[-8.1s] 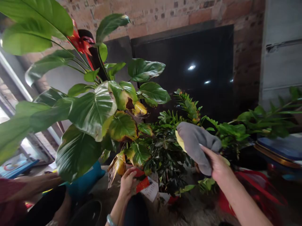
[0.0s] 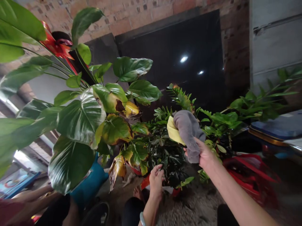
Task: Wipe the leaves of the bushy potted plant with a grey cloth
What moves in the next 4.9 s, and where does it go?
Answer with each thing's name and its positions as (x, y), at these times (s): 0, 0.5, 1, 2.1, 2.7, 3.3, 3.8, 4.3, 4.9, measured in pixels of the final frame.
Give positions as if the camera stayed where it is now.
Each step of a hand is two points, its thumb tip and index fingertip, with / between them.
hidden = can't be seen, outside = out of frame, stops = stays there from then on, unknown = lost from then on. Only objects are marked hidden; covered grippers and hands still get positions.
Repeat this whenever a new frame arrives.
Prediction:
grey and yellow cloth: (186, 132) (189, 137) (189, 141) (186, 142) (184, 138) (181, 139) (185, 145) (168, 152) (159, 152)
left hand: (165, 168)/(162, 166) (169, 170)/(167, 167) (172, 170)/(169, 166) (171, 171)/(168, 166) (170, 172)/(168, 167) (170, 172)/(168, 169) (150, 175)/(147, 176) (146, 174)/(143, 168) (146, 174)/(143, 165)
right hand: (186, 136)/(187, 138) (191, 139)/(193, 142) (189, 142)/(195, 148) (185, 139)/(186, 145) (183, 142)/(185, 146) (179, 143)/(180, 146) (185, 147)/(187, 153) (172, 150)/(172, 156) (160, 158)/(161, 164)

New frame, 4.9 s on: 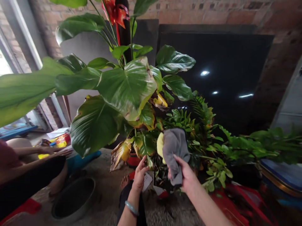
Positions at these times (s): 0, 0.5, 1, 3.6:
grey and yellow cloth: (174, 151) (162, 149) (154, 145) (180, 152)
left hand: (148, 167)/(146, 157) (151, 168)/(152, 159) unknown
right hand: (172, 156)/(173, 163) (161, 154)/(164, 159) (153, 148)/(155, 150) (177, 157)/(179, 153)

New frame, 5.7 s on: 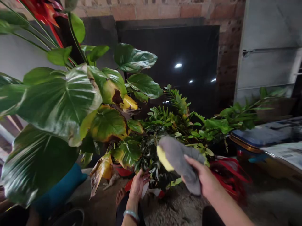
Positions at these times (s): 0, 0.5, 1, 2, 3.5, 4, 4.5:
grey and yellow cloth: (179, 161) (182, 167) (175, 172) (163, 181) hidden (138, 168) (142, 167)
left hand: (144, 168)/(144, 169) (143, 168)/(143, 170) (142, 169)/(143, 170) (134, 174)/(137, 165) unknown
right hand: (180, 157)/(183, 161) (184, 163)/(191, 172) unknown

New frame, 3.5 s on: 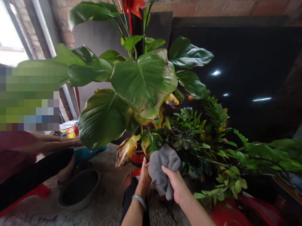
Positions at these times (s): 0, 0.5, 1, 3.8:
grey and yellow cloth: hidden (161, 158) (165, 159) (177, 158)

